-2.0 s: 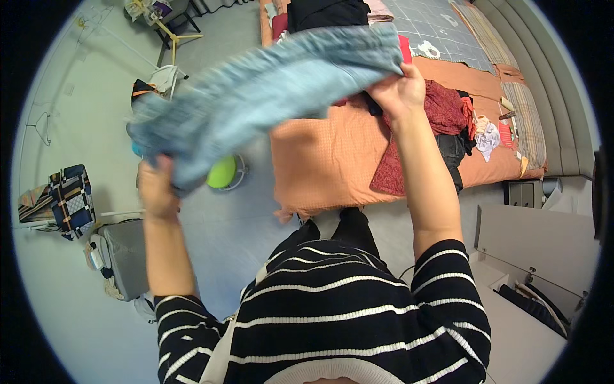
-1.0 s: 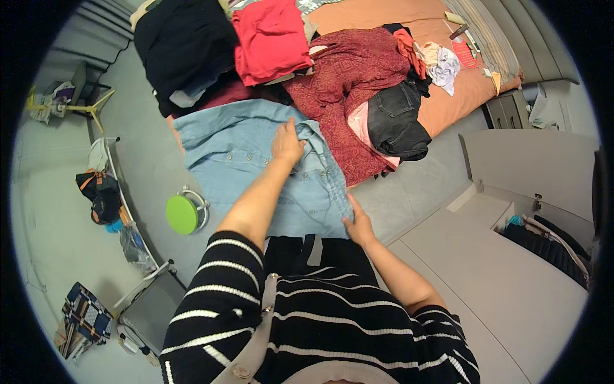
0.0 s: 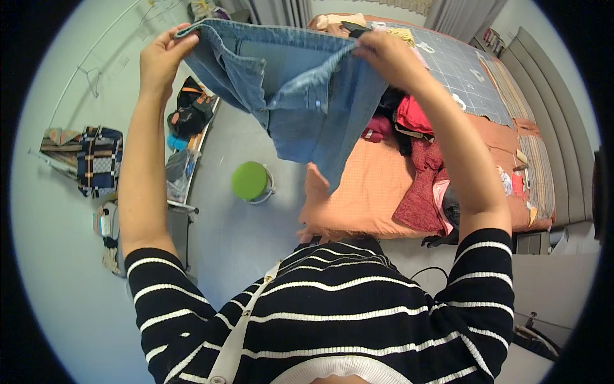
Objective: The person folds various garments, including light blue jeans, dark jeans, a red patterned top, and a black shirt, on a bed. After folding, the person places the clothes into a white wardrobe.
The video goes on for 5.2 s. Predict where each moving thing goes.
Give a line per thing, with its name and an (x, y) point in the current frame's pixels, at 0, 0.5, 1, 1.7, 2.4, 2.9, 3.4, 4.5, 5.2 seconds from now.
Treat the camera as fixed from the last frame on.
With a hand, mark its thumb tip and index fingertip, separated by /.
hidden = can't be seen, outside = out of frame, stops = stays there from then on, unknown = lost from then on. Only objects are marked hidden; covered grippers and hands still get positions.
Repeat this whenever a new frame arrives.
light blue denim skirt: (302, 96) (257, 96) (320, 89) (351, 200) (303, 155) (396, 159) (392, 192) (384, 185) (375, 192)
left hand: (192, 38)/(190, 26) (170, 25)/(154, 37) (234, 35)/(222, 48) (299, 249)/(295, 243) (201, 81)/(197, 80) (439, 99)/(435, 90) (438, 164)/(439, 159) (419, 208)/(426, 197) (311, 167)/(301, 177)
right hand: (355, 50)/(359, 43) outside (382, 10)/outside (403, 254)/(399, 248) (317, 198)/(312, 192) (439, 198)/(426, 198) (429, 224)/(427, 232) (431, 200)/(429, 203) (435, 169)/(442, 168)

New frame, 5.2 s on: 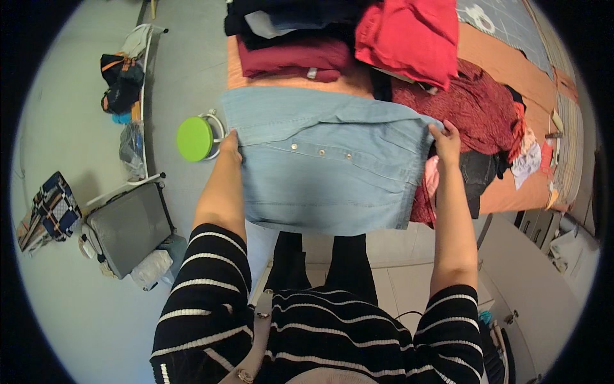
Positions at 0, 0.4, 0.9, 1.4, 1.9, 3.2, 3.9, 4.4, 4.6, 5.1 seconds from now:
light blue denim skirt: (326, 161) (317, 160) (299, 182) (309, 161) (319, 170) (307, 179) (320, 143) (314, 140) (316, 151) (325, 164)
left hand: (236, 129)/(231, 141) (198, 101)/(199, 104) (186, 176)/(184, 172) (162, 101)/(158, 95) (223, 188)/(228, 193) (220, 230)/(222, 223) (232, 151)/(223, 155) (232, 154)/(233, 152) (224, 165)/(226, 157) (259, 199)/(256, 196)
right hand: (429, 125)/(442, 121) (440, 125)/(442, 124) (433, 224)/(431, 219) (460, 146)/(465, 145) (422, 205)/(427, 201) (421, 219)/(422, 213) (432, 162)/(440, 165) (406, 169)/(409, 161) (438, 180)/(438, 166) (391, 175)/(412, 142)

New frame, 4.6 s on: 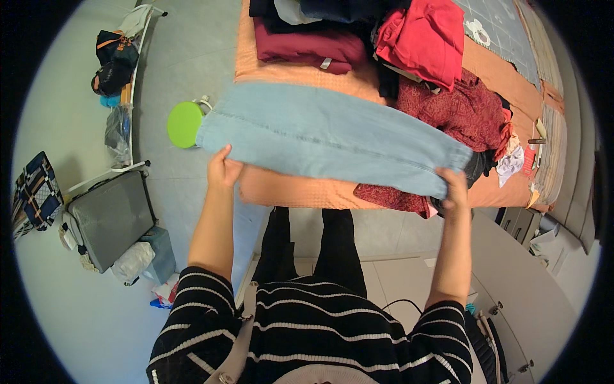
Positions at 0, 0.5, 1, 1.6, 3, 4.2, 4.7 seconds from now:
light blue denim skirt: (328, 136) (333, 151) (325, 147) (355, 150) (499, 62) (453, 29) (453, 29)
dark gray drawstring jeans: (478, 168) (478, 168) (478, 168) (478, 168) (478, 168) (478, 168) (475, 210)
left hand: (228, 146)/(230, 138) (258, 185)/(255, 181) (277, 157)/(257, 147) (344, 171)/(333, 145) (474, 51)/outside (410, 156)/(412, 130) (393, 190)/(392, 177)
right hand: (440, 170)/(438, 159) (400, 162)/(420, 134) (343, 168)/(355, 143) (370, 163)/(362, 155) (511, 111)/(520, 105) (430, 147)/(444, 146) (484, 215)/(486, 209)

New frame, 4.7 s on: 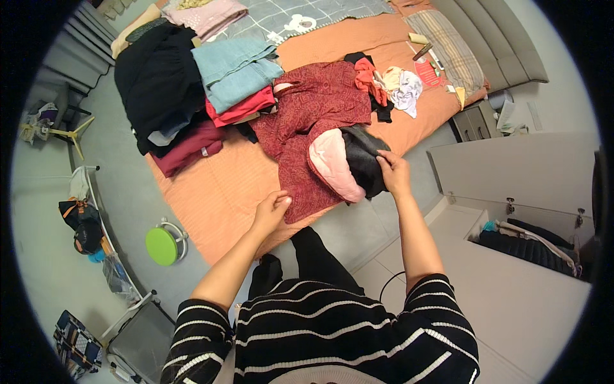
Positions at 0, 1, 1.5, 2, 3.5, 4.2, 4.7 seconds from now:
dark gray drawstring jeans: (366, 161) (355, 229) (217, 258) (117, 265) (258, 193) (262, 202) (266, 178)
left hand: (289, 201)/(286, 192) (249, 251)/(247, 242) (149, 254)/(171, 229) (48, 320)/(42, 304) (264, 209)/(255, 193) (205, 239)/(213, 244) (211, 254)/(215, 254)
right hand: (378, 157)/(378, 151) (367, 227)/(374, 223) (269, 316)/(254, 309) (165, 240)/(155, 236) (346, 190)/(350, 180) (323, 153)/(325, 146) (361, 123)/(377, 119)

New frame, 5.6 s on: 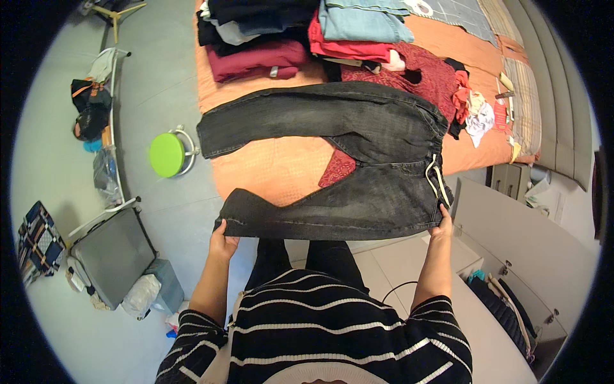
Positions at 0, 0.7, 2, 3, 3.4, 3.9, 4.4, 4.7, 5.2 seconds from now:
dark gray drawstring jeans: (355, 168) (335, 117) (338, 143) (346, 142) (354, 162) (346, 173) (340, 168) (336, 168) (362, 154)
left hand: (223, 220)/(227, 216) (219, 140)/(226, 144) (227, 166)/(225, 169) (230, 183)/(232, 167) (265, 262)/(277, 263) (235, 252)/(243, 253) (222, 253)/(232, 256) (215, 253)/(226, 257) (202, 249)/(207, 247)
right hand: (441, 204)/(436, 200) (440, 127)/(442, 128) (304, 136)/(303, 126) (329, 229)/(335, 220) (331, 197)/(336, 192) (320, 235)/(320, 236) (349, 189)/(347, 186) (378, 164)/(379, 165) (407, 143)/(418, 151)

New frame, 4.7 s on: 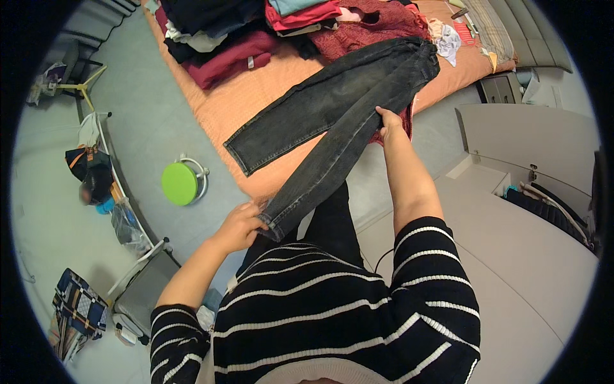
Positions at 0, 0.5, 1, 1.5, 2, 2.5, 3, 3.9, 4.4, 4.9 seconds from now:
dark gray drawstring jeans: (338, 117) (357, 97) (382, 99) (381, 103) (355, 90) (327, 96) (315, 102) (322, 91) (335, 85) (344, 92)
left hand: (253, 230)/(264, 229) (239, 232)/(243, 227) (261, 201)/(256, 197) (270, 204)/(274, 193) (253, 159)/(254, 164) (235, 148)/(242, 144) (227, 156)/(231, 154) (281, 143)/(264, 133) (284, 147)/(271, 129) (288, 164)/(282, 143)
right hand: (375, 107)/(376, 110) (392, 81)/(405, 86) (439, 129)/(437, 126) (440, 134)/(436, 135) (431, 49)/(427, 54) (323, 123)/(319, 113) (319, 81)/(320, 71) (269, 119)/(269, 125) (290, 114)/(280, 124) (337, 131)/(327, 135)

